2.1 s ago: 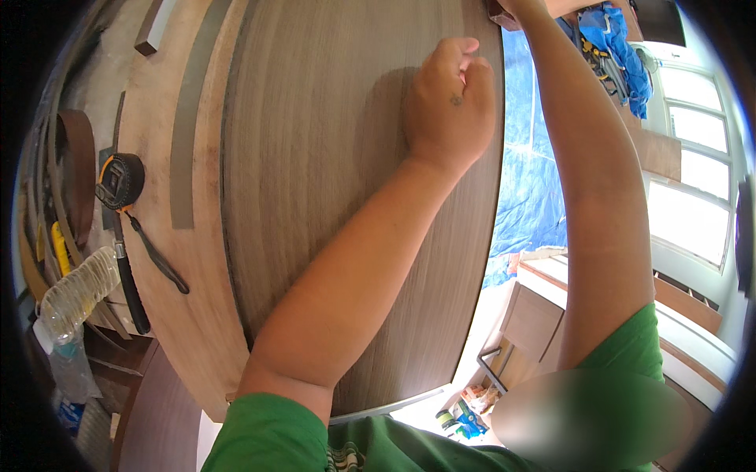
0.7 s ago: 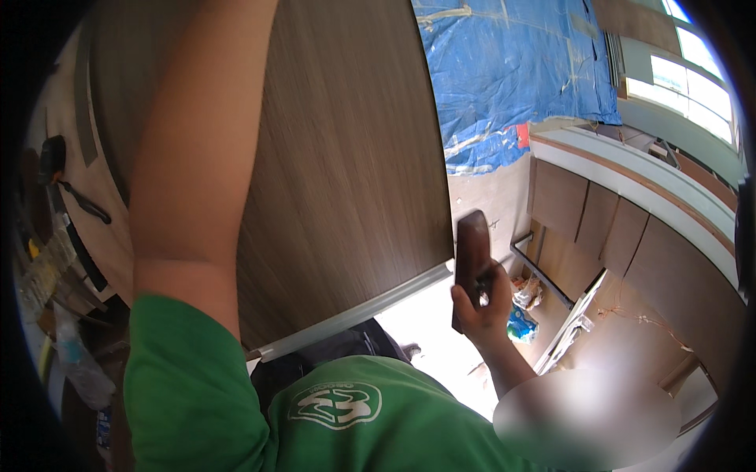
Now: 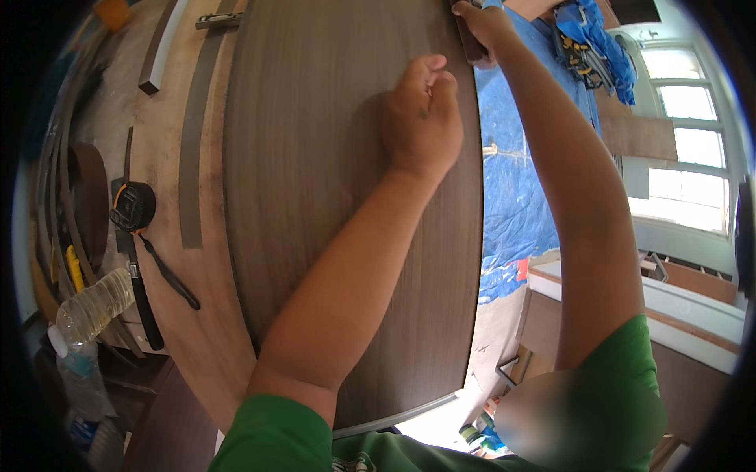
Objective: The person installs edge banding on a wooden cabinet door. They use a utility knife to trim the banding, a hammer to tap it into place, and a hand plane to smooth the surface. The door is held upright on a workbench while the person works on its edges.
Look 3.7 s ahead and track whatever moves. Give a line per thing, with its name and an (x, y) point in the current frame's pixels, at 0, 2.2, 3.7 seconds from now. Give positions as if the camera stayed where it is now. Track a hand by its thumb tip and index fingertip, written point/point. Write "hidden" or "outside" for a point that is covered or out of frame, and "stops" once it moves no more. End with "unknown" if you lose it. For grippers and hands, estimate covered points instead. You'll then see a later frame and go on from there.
reddish-brown wooden hand plane: (475, 28) (512, 360) (476, 32)
left hand: (445, 76)/(444, 65) (446, 55)/(448, 59) (445, 75)/(443, 64)
right hand: (459, 5)/(472, 24) (511, 368)/(513, 346) (456, 5)/(477, 13)

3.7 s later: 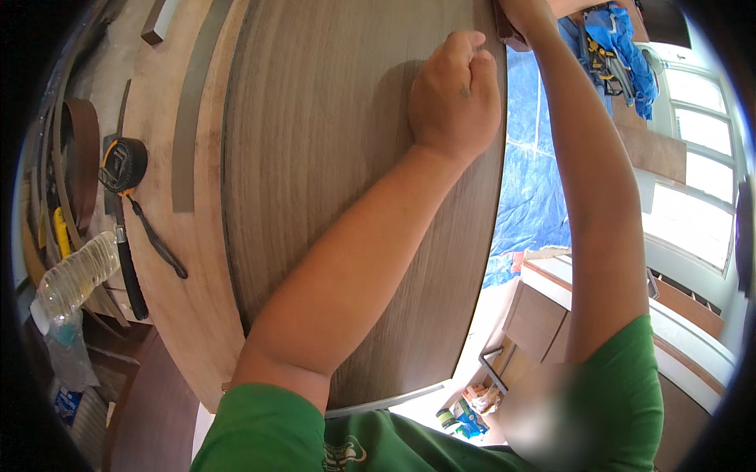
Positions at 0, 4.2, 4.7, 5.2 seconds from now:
reddish-brown wooden hand plane: (510, 18) (490, 242) (461, 362) (472, 409)
right hand: outside (485, 220)/(507, 215) (441, 373)/(470, 361) (469, 414)/(470, 403)

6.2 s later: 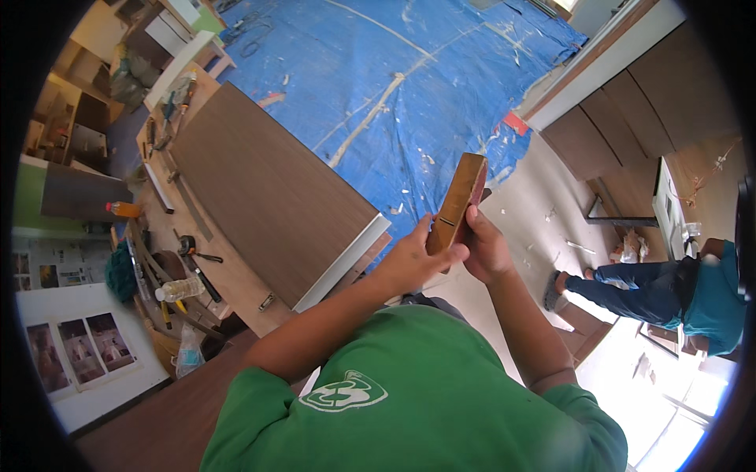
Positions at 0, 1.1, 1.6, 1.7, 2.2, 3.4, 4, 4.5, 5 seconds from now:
reddish-brown wooden hand plane: (456, 210) (320, 204) (343, 195) (345, 199) (365, 213) (393, 200) (407, 196) (419, 182) (426, 189)
left hand: (454, 247)/(425, 215) (291, 239)/(343, 220) (339, 236)/(361, 211) (346, 238)/(358, 211) (363, 251)/(369, 224) (361, 232)/(397, 221) (388, 236)/(408, 221) (395, 219)/(413, 210) (403, 223)/(419, 208)
right hand: (472, 207)/(446, 204) (404, 112)/(411, 107) (367, 244)/(365, 193) (371, 253)/(368, 205) (379, 266)/(374, 233) (404, 262)/(412, 216) (403, 237)/(402, 225) (425, 222)/(422, 206) (424, 231)/(422, 213)

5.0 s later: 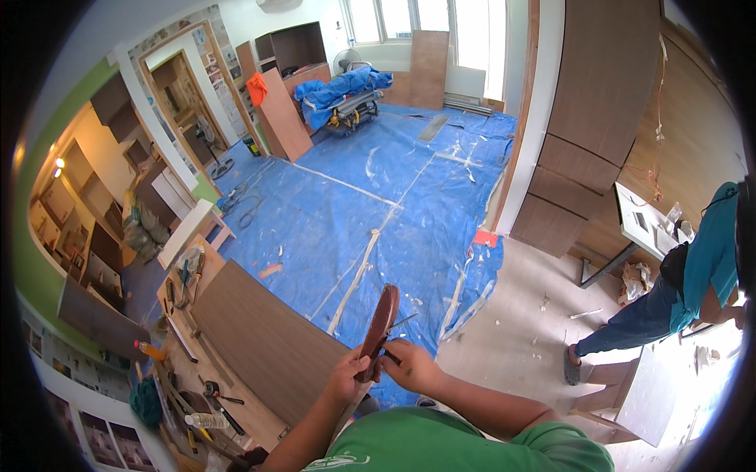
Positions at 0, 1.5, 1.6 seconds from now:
reddish-brown wooden hand plane: (378, 332) (352, 319) (353, 317)
left hand: (364, 358)/(380, 346) (332, 351)/(362, 335) (330, 350)/(363, 333)
right hand: (383, 361)/(379, 348) (362, 358)/(352, 340) (365, 354)/(355, 339)

